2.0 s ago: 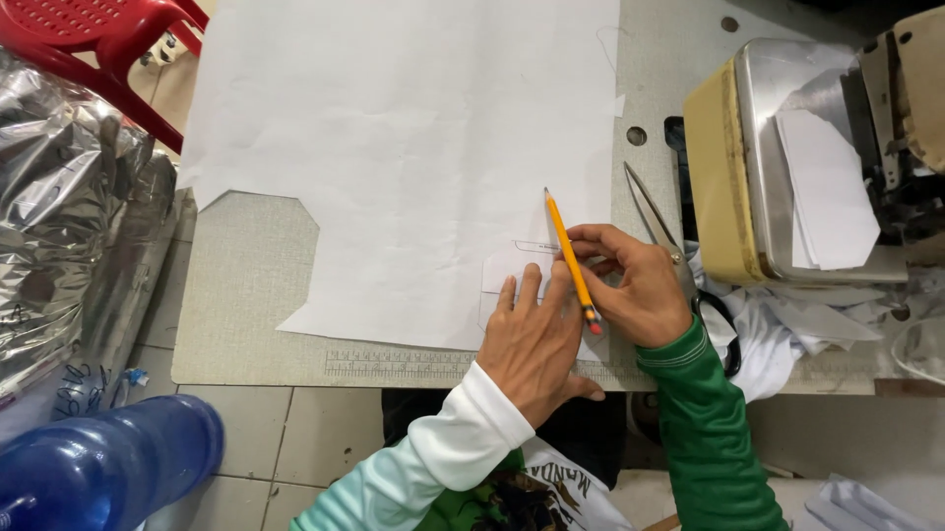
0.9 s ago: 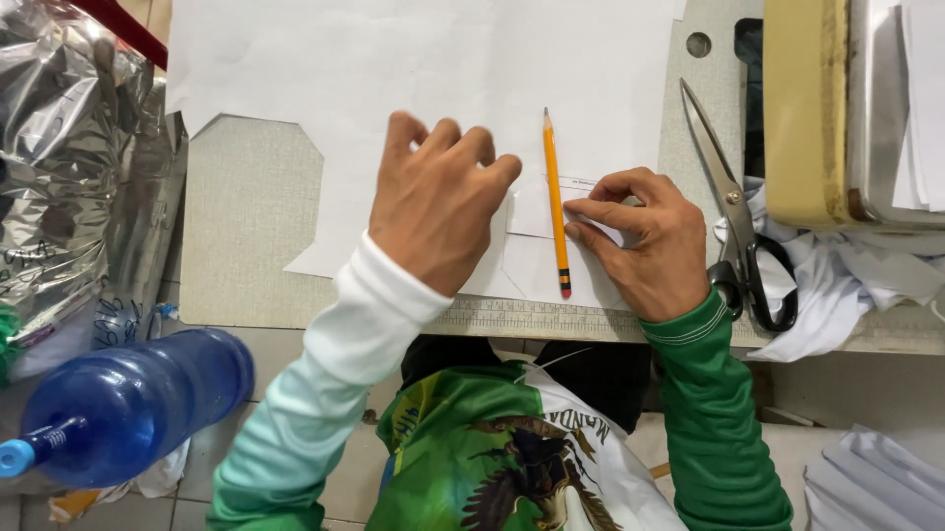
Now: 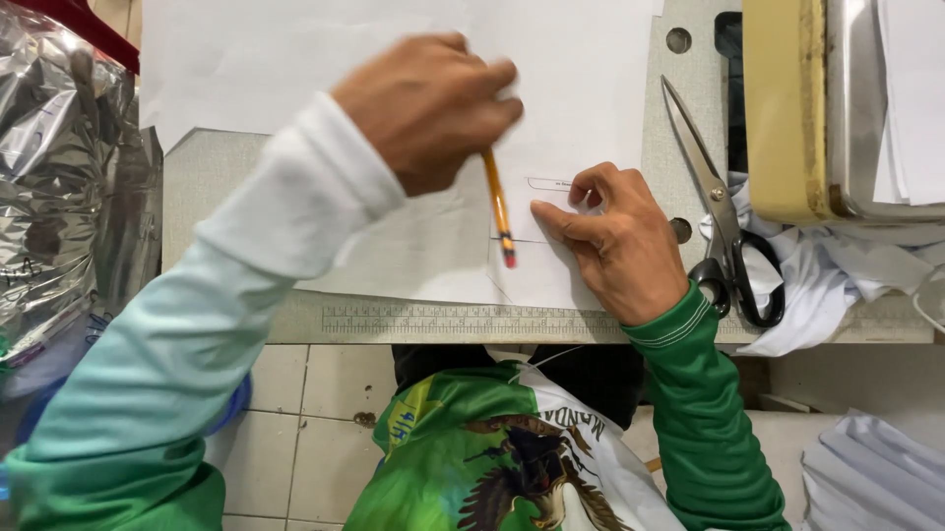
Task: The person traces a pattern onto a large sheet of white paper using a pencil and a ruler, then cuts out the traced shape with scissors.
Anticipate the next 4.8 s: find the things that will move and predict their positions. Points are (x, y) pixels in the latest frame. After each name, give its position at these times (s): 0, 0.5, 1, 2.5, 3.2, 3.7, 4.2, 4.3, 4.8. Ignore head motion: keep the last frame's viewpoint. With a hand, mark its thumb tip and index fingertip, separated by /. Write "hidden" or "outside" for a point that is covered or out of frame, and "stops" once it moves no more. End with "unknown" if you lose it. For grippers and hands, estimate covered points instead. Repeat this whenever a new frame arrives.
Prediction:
yellow pencil: (492, 180) (415, 182) (431, 186) (427, 220) (419, 244) (407, 237) (441, 293) (441, 292) (448, 285)
left hand: (485, 107)/(483, 127) (476, 168)/(482, 168) (483, 177)/(488, 180) (472, 210)/(478, 210) (461, 227)/(465, 223) (457, 218)/(463, 217) (459, 249)/(469, 240) (464, 250)/(471, 240) (474, 246)/(478, 236)

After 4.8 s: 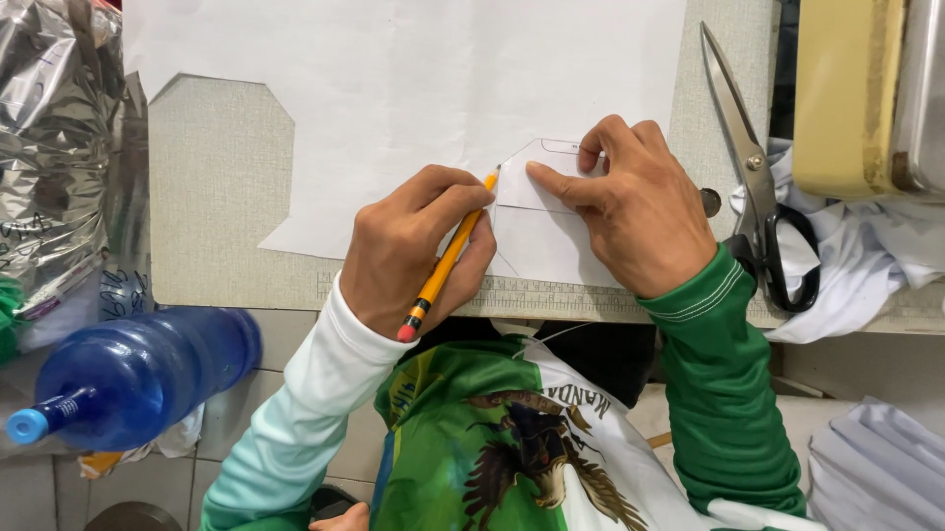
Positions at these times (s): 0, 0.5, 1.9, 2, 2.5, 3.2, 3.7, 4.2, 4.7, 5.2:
yellow pencil: (452, 254) (455, 258) (385, 238) (377, 236) (362, 236) (466, 281) (728, 194) outside outside outside
small white paper template: (561, 168) (560, 169) (561, 169) (597, 171) (642, 226) (642, 226) (642, 226) (642, 226) (642, 226) (647, 213)
left hand: (482, 212)/(488, 200) (483, 216)/(489, 204) (411, 187)/(430, 174) (407, 189)/(418, 177) (402, 197)/(396, 181) (447, 252)/(497, 211) (592, 255)/(650, 250) (491, 207)/(499, 184) (528, 221)/(536, 185) (618, 244)/(595, 187)
right hand: (588, 180)/(529, 173) (589, 181)/(529, 173) (578, 183)/(530, 169) (593, 190)/(576, 154) (605, 513)/(514, 473) (545, 416)/(563, 379) (733, 301)/(754, 271) outside (907, 230)/(911, 222) (764, 248)/(786, 225)

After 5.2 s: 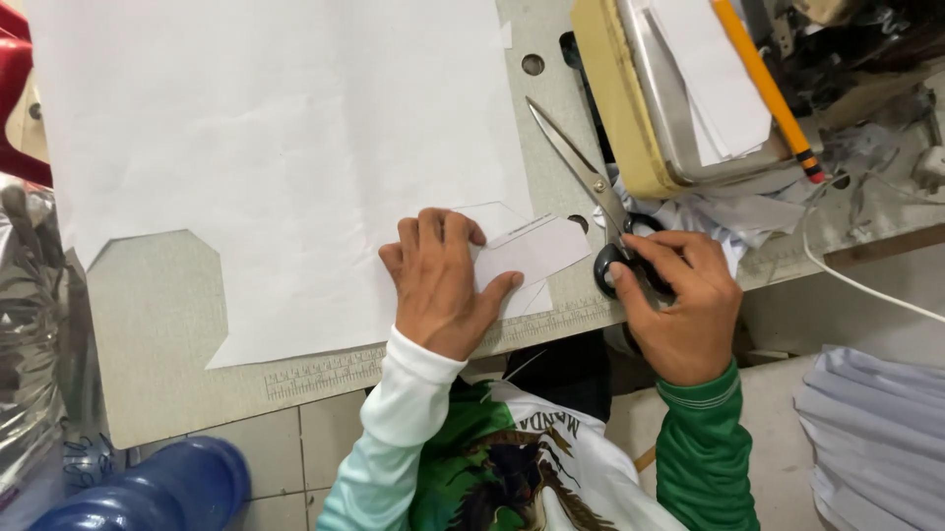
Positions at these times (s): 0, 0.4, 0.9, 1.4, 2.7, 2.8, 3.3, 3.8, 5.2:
small white paper template: (529, 255) (471, 154) (578, 36) (664, 58) (655, 101) (655, 101) (655, 101) (655, 101) hidden
black-handled scissors: (605, 196) (600, 195) (606, 221) (590, 244) (616, 450) (607, 434) (618, 443) (579, 389) (583, 385)
left hand: (515, 286)/(477, 248) (439, 155)/(422, 120) outside outside (467, 224)/(457, 152) stops
right hand: (621, 259)/(628, 238) (619, 266)/(624, 228) (630, 267)/(622, 208) (622, 285)/(601, 238) (637, 512)/(629, 454) (627, 505)/(619, 442) (643, 511)/(632, 444) (593, 472)/(594, 397) (602, 461)/(597, 396)

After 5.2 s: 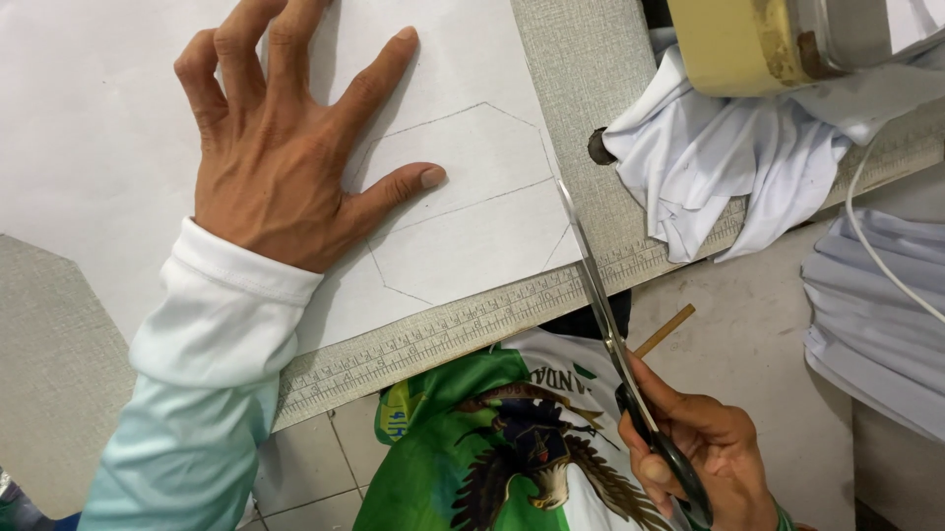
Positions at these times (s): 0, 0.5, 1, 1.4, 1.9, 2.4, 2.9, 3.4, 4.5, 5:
black-handled scissors: (616, 348) (614, 348) (602, 320) (604, 325) (606, 329) (607, 335) (595, 309) stops
right hand: (648, 446)/(635, 361) (639, 465)/(635, 364) (630, 438)/(627, 343) (626, 442)/(630, 343) (632, 447)/(632, 347) (649, 451)/(631, 352) (616, 429)/(620, 332) (621, 432)/(623, 335) (611, 431)/(619, 332) (613, 431)/(617, 332)

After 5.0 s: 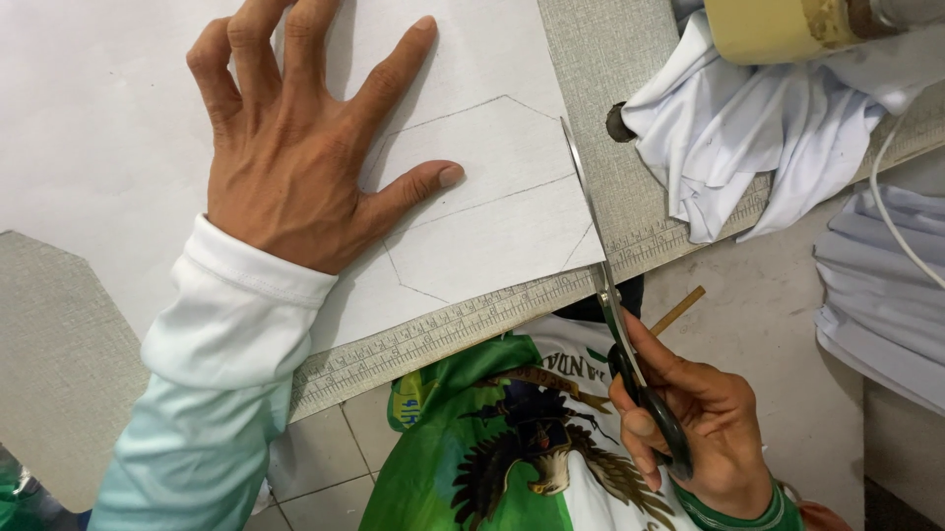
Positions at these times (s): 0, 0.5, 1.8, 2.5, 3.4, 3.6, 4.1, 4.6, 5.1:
black-handled scissors: (608, 298) (624, 315) (649, 349) (668, 319) (614, 337) (607, 341) (600, 344) stops
large white paper sheet: (245, 74) (210, 93) (211, 192) (207, 203) (210, 216) stops
left hand: (468, 170)/(421, 32) (449, 196)/(409, 58) (379, 300)/(286, 198) (469, 405)/(416, 267) (451, 396)/(431, 363) (450, 392)/(430, 359) stops
right hand: (633, 420)/(635, 319) (663, 424)/(650, 332) (751, 437)/(674, 343) (773, 410)/(690, 325) (704, 437)/(642, 334) (687, 444)/(635, 338) (682, 449)/(627, 345) (666, 448)/(621, 343) (659, 455)/(616, 344)

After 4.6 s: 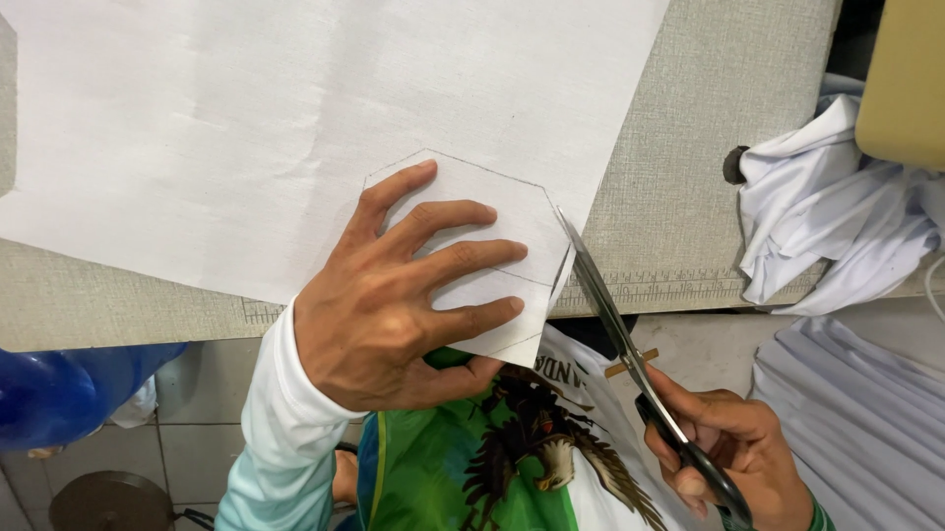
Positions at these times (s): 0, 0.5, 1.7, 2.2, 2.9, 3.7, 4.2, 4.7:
black-handled scissors: (633, 363) (632, 363) (630, 359) (628, 351) (626, 355) (623, 351) (631, 365) (743, 337)
large white paper sheet: (332, 86) (332, 86) (332, 86) (332, 86) (332, 86) (332, 86) (332, 86) (347, 52)
left hand: (506, 357)/(509, 315) (506, 354)/(507, 312) (505, 351)/(502, 316) (506, 349)/(504, 317) (505, 342)/(505, 323) (499, 335)/(502, 323) (506, 371)/(503, 335) (427, 100)/outside
right hand: (675, 477)/(655, 369) (674, 482)/(650, 368) (679, 479)/(656, 366) (663, 471)/(651, 358) (668, 475)/(649, 363) (655, 471)/(645, 359) (666, 484)/(650, 370) (749, 456)/(748, 350)

